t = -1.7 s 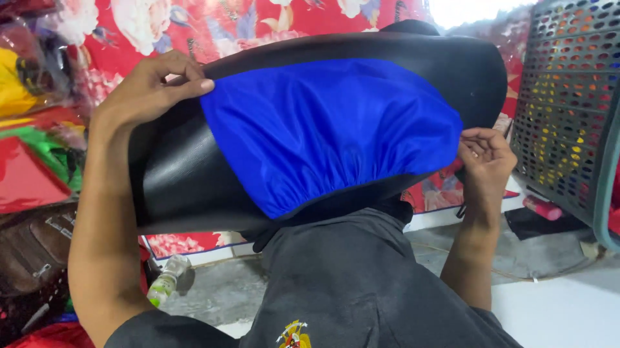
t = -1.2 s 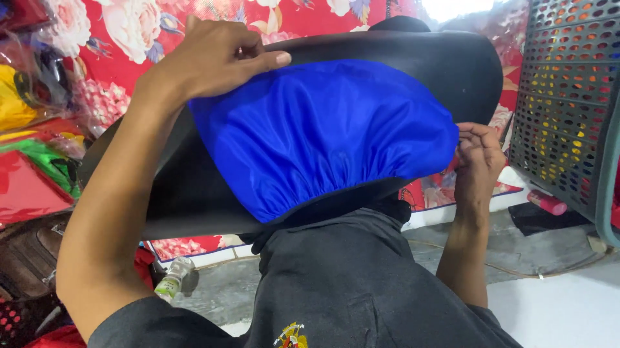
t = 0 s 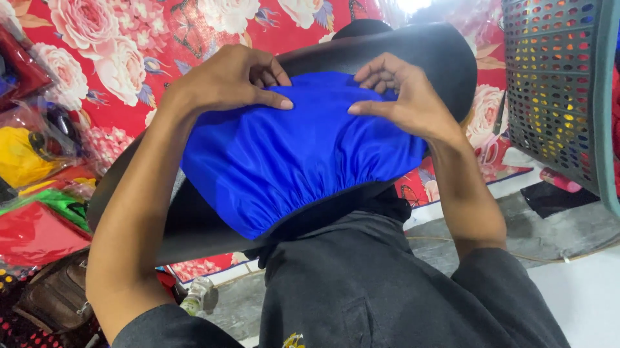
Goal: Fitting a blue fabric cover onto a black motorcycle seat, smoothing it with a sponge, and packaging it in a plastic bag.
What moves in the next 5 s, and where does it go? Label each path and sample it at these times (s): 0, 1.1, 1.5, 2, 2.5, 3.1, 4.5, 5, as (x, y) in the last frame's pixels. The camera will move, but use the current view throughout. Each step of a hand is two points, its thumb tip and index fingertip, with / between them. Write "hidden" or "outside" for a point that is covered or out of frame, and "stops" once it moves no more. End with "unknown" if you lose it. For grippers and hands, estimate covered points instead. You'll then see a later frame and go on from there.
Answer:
blue fabric cover: (298, 150) (298, 146) (288, 143) (293, 137) (284, 138) (293, 138) (300, 129) (308, 126)
right hand: (355, 112)/(359, 82) (385, 129)/(389, 107) (393, 132)/(387, 105) (441, 151)/(446, 120) (433, 144)/(440, 125) (416, 192)/(425, 189) (335, 236)/(336, 219) (334, 241)/(331, 216)

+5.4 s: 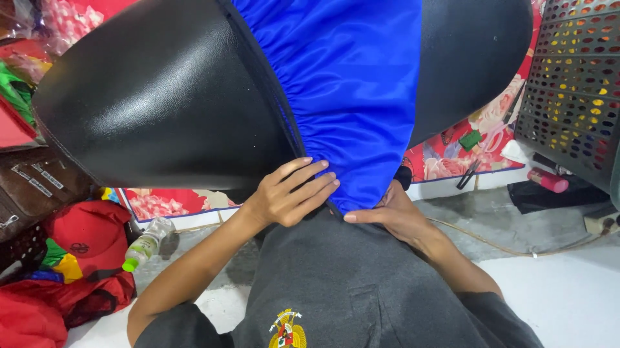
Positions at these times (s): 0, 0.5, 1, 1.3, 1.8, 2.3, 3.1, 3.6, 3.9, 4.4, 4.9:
blue fabric cover: (347, 82) (341, 89) (341, 81) (331, 71) (331, 67) (331, 69) (327, 72) (331, 79) (335, 81) (329, 69) (326, 69)
left hand: (332, 191)/(338, 185) (321, 207)/(330, 190) (321, 177)/(300, 177) (303, 135)/(298, 156) (297, 131)/(294, 147) (301, 139)/(285, 150) (323, 188)/(324, 152) (301, 185)/(314, 155) (302, 166)/(311, 155) (264, 102)/(252, 93) (242, 58)/(252, 89)
right hand: (349, 225)/(346, 192) (385, 202)/(363, 179) (364, 160)/(360, 150) (358, 114)/(351, 123) (340, 97)/(342, 96) (351, 108)/(338, 103) (348, 109)/(332, 105) (364, 169)/(348, 157) (365, 175)/(353, 153) (376, 117)/(380, 104) (380, 56)/(393, 34)

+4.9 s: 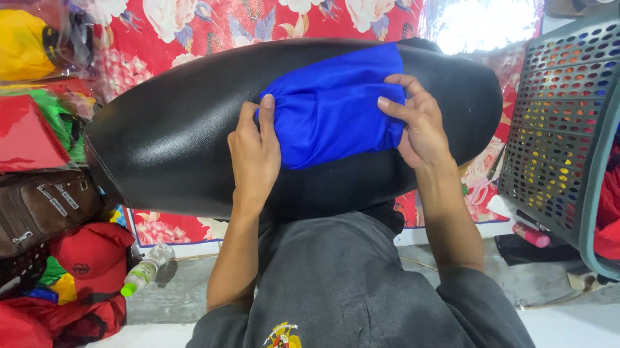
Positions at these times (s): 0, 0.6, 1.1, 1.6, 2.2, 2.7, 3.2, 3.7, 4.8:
blue fabric cover: (334, 108) (332, 106) (343, 108) (342, 109) (345, 111) (349, 108) (337, 105) (339, 103) (336, 99)
left hand: (266, 99)/(271, 123) (310, 130)/(272, 116) (320, 155)/(303, 109) (310, 129)/(302, 126) (302, 103)/(296, 104) (308, 103)/(293, 98) (296, 83)/(278, 86) (291, 82)/(276, 84) (291, 85)/(280, 81)
right hand: (380, 99)/(390, 82) (382, 95)/(399, 75) (396, 94)/(420, 82) (396, 94)/(407, 83) (396, 86)/(399, 69) (382, 98)/(388, 84) (374, 54)/(381, 46) (378, 56)/(397, 35) (325, 125)/(326, 78)

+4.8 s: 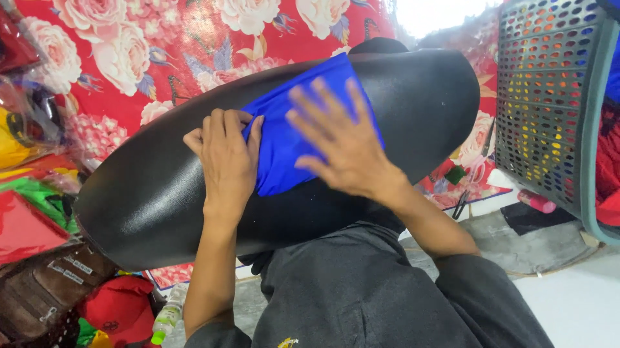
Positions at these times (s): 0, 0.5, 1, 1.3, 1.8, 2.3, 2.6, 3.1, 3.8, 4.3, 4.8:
blue fabric cover: (305, 126) (307, 129) (311, 122) (300, 127) (297, 126) (299, 128) (300, 128) (297, 122) (288, 131) (296, 136) (293, 133)
left hand: (259, 118)/(247, 118) (259, 117)/(247, 116) (254, 115)/(245, 121) (234, 135)/(221, 118) (238, 135)/(226, 130) (233, 139)/(224, 134) (251, 159)/(226, 144) (259, 193)/(236, 184) (352, 224)/(349, 179) (245, 129)/(226, 100) (236, 124)/(226, 108)
right hand: (299, 154)/(291, 109) (354, 124)/(356, 86) (288, 163)/(278, 112) (287, 164)/(277, 115) (286, 163)/(266, 116) (271, 172)/(252, 119) (269, 171)/(251, 118) (283, 176)/(292, 147) (355, 186)/(333, 189) (348, 177)/(337, 168) (331, 198)/(338, 172)

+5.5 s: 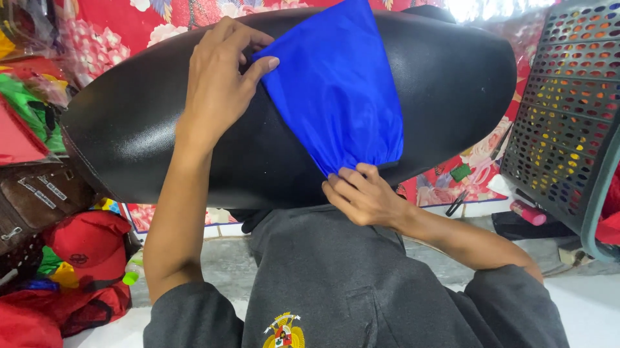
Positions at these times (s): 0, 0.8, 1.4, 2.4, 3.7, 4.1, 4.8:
blue fabric cover: (337, 89) (338, 88) (339, 88) (329, 86) (348, 107) stops
left hand: (275, 62)/(268, 47) (273, 62)/(268, 47) (274, 63)/(266, 48) (303, 36)/(286, 25) outside outside outside
right hand: (330, 184)/(323, 182) (329, 172)/(329, 178) (337, 183)/(333, 174) (348, 149)/(373, 107) outside outside outside

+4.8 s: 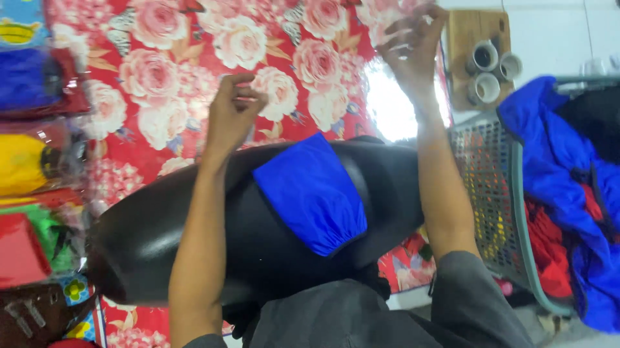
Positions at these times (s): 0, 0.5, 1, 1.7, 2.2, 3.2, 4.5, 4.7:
clear plastic bag: (397, 29) (231, 27) (191, 49) (179, 78) (182, 91) (164, 211) (200, 242) (206, 240)
left hand: (266, 101)/(252, 78) (210, 102)/(198, 70) (144, 125)/(113, 87) (86, 118)/(91, 96) (99, 116)/(103, 99) (67, 200)/(60, 200) (248, 279)/(246, 273) (294, 296)/(264, 274)
right hand: (376, 50)/(421, 12) (262, 81)/outside (279, 37)/outside (258, 63)/(260, 63) (253, 95)/(255, 83) (244, 242)/(219, 236) (289, 265)/(284, 246) (351, 226)/(360, 212)

